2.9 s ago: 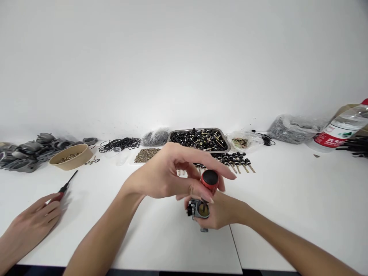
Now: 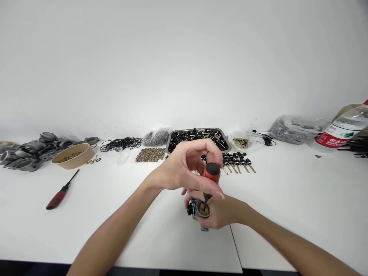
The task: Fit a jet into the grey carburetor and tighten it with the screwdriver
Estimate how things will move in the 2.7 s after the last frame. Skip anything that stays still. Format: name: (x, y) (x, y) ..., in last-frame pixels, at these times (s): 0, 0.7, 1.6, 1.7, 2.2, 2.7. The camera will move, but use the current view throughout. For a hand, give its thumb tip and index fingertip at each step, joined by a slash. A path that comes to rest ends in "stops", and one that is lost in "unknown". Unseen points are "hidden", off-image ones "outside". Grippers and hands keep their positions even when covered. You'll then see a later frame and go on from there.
left hand: (226, 203)/(216, 169) (216, 179)/(224, 173) (223, 205)/(217, 179) (220, 196)/(221, 178) (226, 173)/(222, 192) (237, 172)/(206, 193)

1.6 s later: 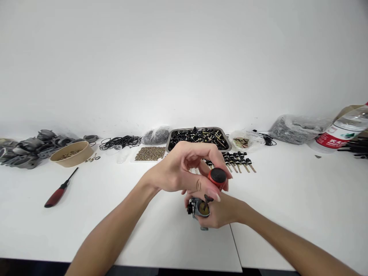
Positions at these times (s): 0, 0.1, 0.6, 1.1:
left hand: (226, 205)/(220, 179) (222, 196)/(223, 177) (229, 173)/(225, 192) (240, 171)/(207, 193)

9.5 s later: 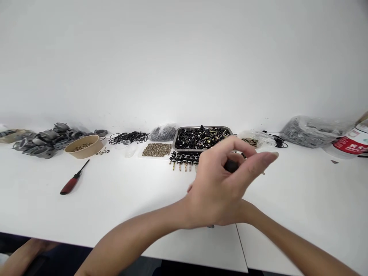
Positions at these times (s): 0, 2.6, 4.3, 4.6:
red and black screwdriver: (231, 167) (235, 176) (231, 174) (229, 177)
left hand: (291, 155)/(257, 160) (288, 201)/(276, 183) (272, 169)/(256, 166) (278, 182)/(255, 168)

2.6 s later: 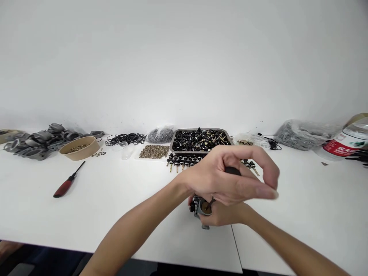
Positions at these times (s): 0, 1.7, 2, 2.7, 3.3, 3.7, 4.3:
red and black screwdriver: (229, 176) (225, 174) (223, 177) (140, 167) (135, 180) stops
grey carburetor: (202, 209) hidden hidden (202, 211) (205, 202) (273, 191) hidden
left hand: (275, 198)/(266, 182) (262, 169)/(248, 166) (267, 181)/(247, 169) (126, 160)/(128, 157) (131, 185)/(128, 182) (131, 185)/(129, 180) (131, 184)/(130, 179)

